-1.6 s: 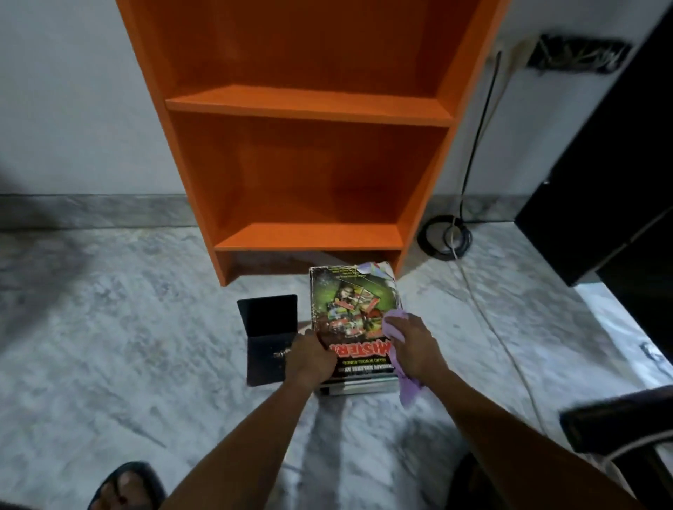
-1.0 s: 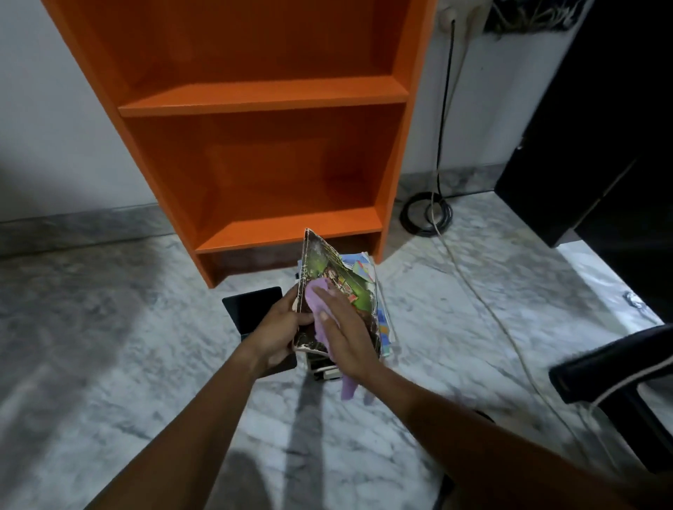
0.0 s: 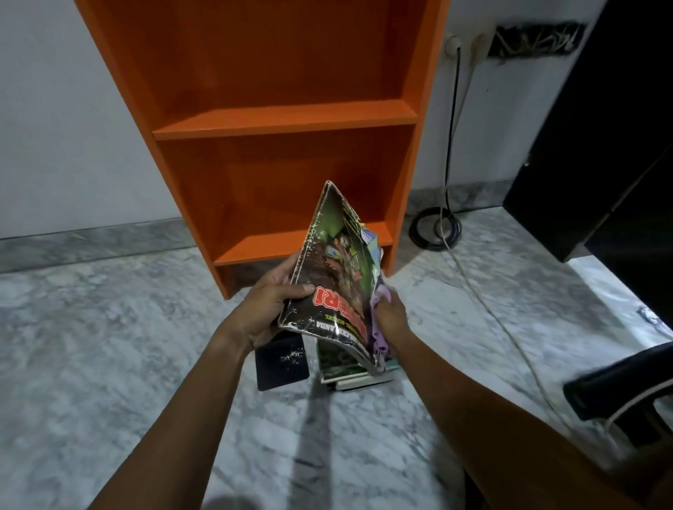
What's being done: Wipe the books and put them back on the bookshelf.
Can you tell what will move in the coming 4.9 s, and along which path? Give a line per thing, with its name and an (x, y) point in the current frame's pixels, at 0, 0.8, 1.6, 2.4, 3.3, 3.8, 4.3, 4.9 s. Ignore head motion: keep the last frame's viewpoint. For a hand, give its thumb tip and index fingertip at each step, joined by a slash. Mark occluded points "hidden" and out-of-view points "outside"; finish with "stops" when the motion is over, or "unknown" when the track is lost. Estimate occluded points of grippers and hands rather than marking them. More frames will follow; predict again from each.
purple rag: (379, 321) (314, 271) (375, 301) (301, 247) (364, 191) (315, 83) (235, 118) (283, 163)
worn Misteri magazine: (334, 282) (263, 218) (298, 264) (266, 192) (283, 213) (216, 39) outside (147, 24)
left hand: (315, 292)/(319, 250) (276, 194)/(294, 203) (255, 206)/(289, 204) (265, 203)/(294, 218) (239, 247)/(245, 246) (173, 87)/(160, 70) (151, 59)/(138, 48) (200, 138)/(184, 123)
right hand: (379, 294)/(372, 290) (309, 281)/(298, 251) (342, 254)/(331, 259) (272, 246)/(273, 214) (330, 166)/(336, 148) (288, 44)/(300, 35) (204, 80)/(216, 65) (259, 126)/(271, 110)

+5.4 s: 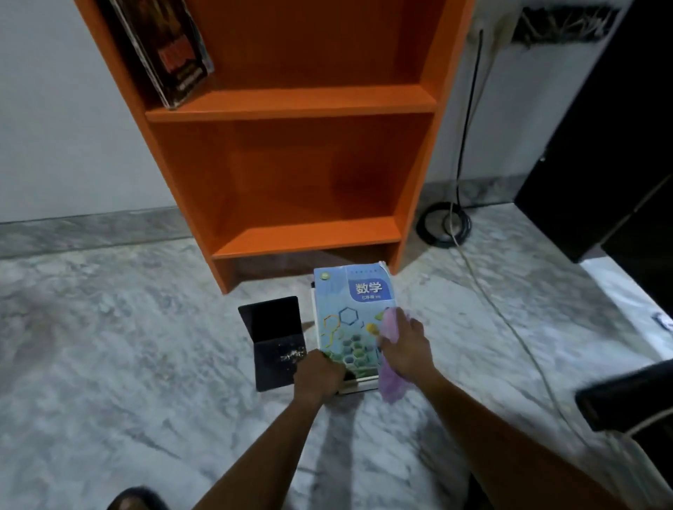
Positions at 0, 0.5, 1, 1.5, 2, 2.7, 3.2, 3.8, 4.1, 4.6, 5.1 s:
purple rag: (390, 358) (395, 362) (356, 332) (389, 265) (352, 263) (378, 243) (356, 206) (399, 276) (333, 252) (383, 256) (376, 159)
blue Chinese math textbook: (355, 319) (356, 317) (364, 310) (367, 290) (333, 245) (343, 209) (358, 296) (308, 232) (285, 191) (300, 221) (281, 139)
left hand: (346, 366)/(337, 371) (348, 346)/(330, 354) (350, 362)/(361, 313) (355, 338)/(359, 263) (331, 304)/(336, 239) (347, 213)/(305, 193) (331, 238)/(358, 235) (264, 215)/(259, 212) (318, 198)/(316, 199) (273, 199)/(303, 195) (242, 194)/(239, 174)
right hand: (377, 341)/(389, 316) (383, 349)/(394, 316) (341, 334)/(332, 311) (378, 238)/(380, 241) (345, 259)/(337, 237) (358, 252)/(350, 244) (343, 190)/(341, 166) (358, 245)/(358, 232) (322, 255)/(310, 235) (349, 211)/(333, 217) (348, 120)/(344, 111)

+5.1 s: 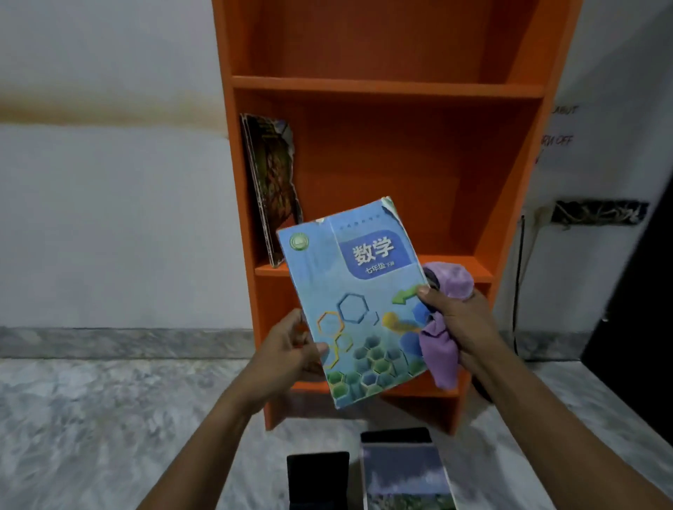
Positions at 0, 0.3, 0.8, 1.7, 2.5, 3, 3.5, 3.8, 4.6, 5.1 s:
purple rag: (442, 326) (392, 241) (326, 258) outside (402, 462) outside (369, 461) (424, 448) (455, 468) (404, 436)
blue Chinese math textbook: (360, 302) (316, 182) (274, 175) (311, 264) stops
Kolam Hias garden book: (407, 484) hidden hidden outside outside (399, 473) (410, 472) (422, 497) (414, 414) (388, 431)
left hand: (323, 347)/(322, 328) (306, 234)/(299, 223) (276, 217)/(263, 214) outside outside/(418, 479) (366, 492)/(382, 446) (381, 488)/(379, 468) (385, 480)/(396, 447) (350, 426)/(348, 395) (352, 400)/(384, 403)
right hand: (417, 291)/(414, 284) (378, 211)/(386, 201) (311, 227)/(318, 213) outside (386, 443)/(384, 414) (435, 459)/(420, 476) (362, 462)/(357, 431) (414, 433)/(412, 410) (429, 415)/(429, 403) (366, 453)/(365, 404)

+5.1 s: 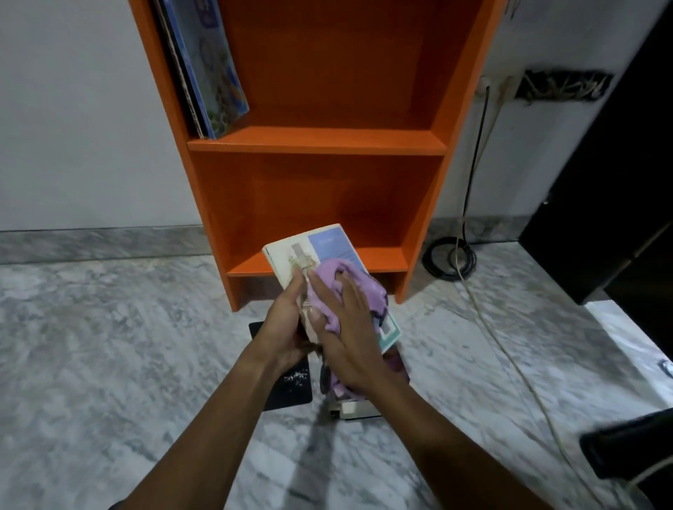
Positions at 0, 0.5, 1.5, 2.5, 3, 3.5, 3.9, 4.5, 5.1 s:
purple rag: (349, 294) (394, 330) (379, 269) (312, 134) (272, 148) (379, 339) (388, 358) (343, 324) (378, 289)
Kolam Hias garden book: (326, 279) (321, 289) (321, 259) (216, 6) (195, 29) (237, 127) stops
dark Cyber Law book: (391, 366) (391, 366) (391, 366) (391, 366) (391, 366) (391, 366) (366, 343) (371, 337) (371, 413)
left hand: (301, 268)/(333, 270) (290, 252)/(316, 249) (301, 251)/(309, 227) (216, 82)/(209, 89) (207, 100)/(196, 94) (312, 324)/(314, 325) (349, 372)/(338, 391) (331, 355)/(344, 322) (330, 347)/(343, 303)
right hand: (314, 309)/(315, 272) (367, 284)/(364, 294) (361, 252)/(350, 249) (287, 92)/(291, 89) (252, 117)/(250, 102) (367, 292)/(377, 289) (382, 374)/(383, 349) (337, 337)/(330, 315) (369, 275)/(365, 268)

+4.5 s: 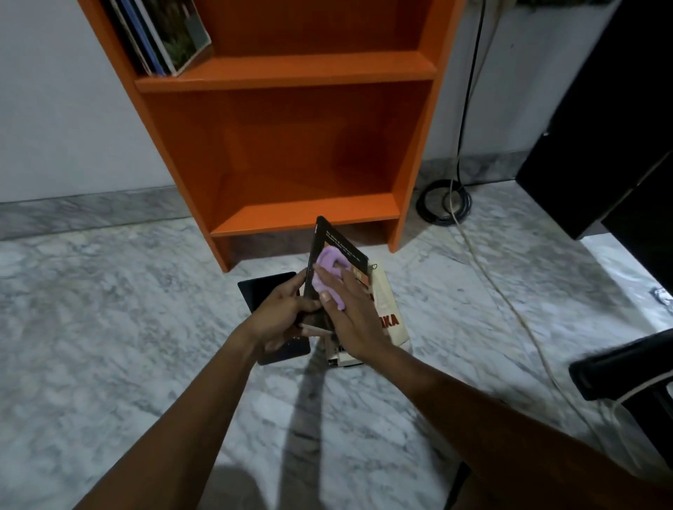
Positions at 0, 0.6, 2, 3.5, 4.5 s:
purple rag: (330, 273) (365, 235) (312, 205) (361, 184) (207, 11)
dark Cyber Law book: (336, 276) (335, 279) (321, 281) (268, 166) outside
left hand: (321, 305)/(331, 272) (315, 297)/(327, 250) (274, 206)/(320, 211) (246, 152)/(253, 142) outside
right hand: (324, 287)/(317, 265) (355, 220)/(351, 214) (282, 226)/(289, 185) (324, 165)/(318, 160) (183, 17)/(182, 3)

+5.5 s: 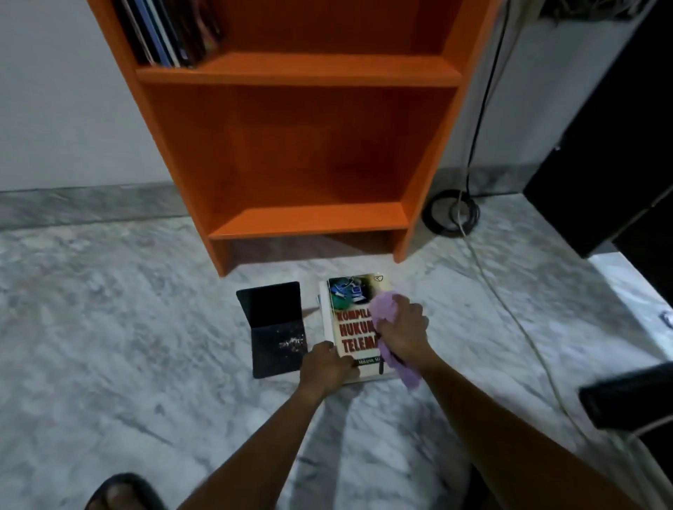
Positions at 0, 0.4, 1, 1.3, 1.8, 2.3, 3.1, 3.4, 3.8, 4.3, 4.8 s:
purple rag: (387, 328) (389, 329) (364, 230) (396, 238) (385, 286) (415, 282) (371, 221) (341, 236) (346, 190) (408, 276) (314, 262)
cream Kompilasi Hukum Telematika book: (360, 324) (361, 332) (368, 315) (359, 295) (329, 260) (349, 233) (332, 269) (318, 269) (345, 280) (325, 248) (287, 208)
left hand: (356, 359)/(348, 358) (359, 352)/(355, 352) (369, 340)/(375, 297) (356, 335)/(361, 288) (326, 299)/(326, 258) (335, 253)/(330, 228) (306, 223)/(330, 217) (297, 219)/(321, 210) (309, 235)/(346, 228) (285, 206)/(303, 209) (294, 202)/(264, 190)
right hand: (375, 321)/(384, 309) (377, 344)/(386, 325) (360, 250)/(358, 227) (391, 235)/(392, 235) (380, 288)/(375, 278) (387, 239)/(382, 232) (340, 233)/(340, 219) (317, 248)/(319, 196) (345, 193)/(340, 169) (372, 251)/(367, 249) (310, 277)/(305, 251)

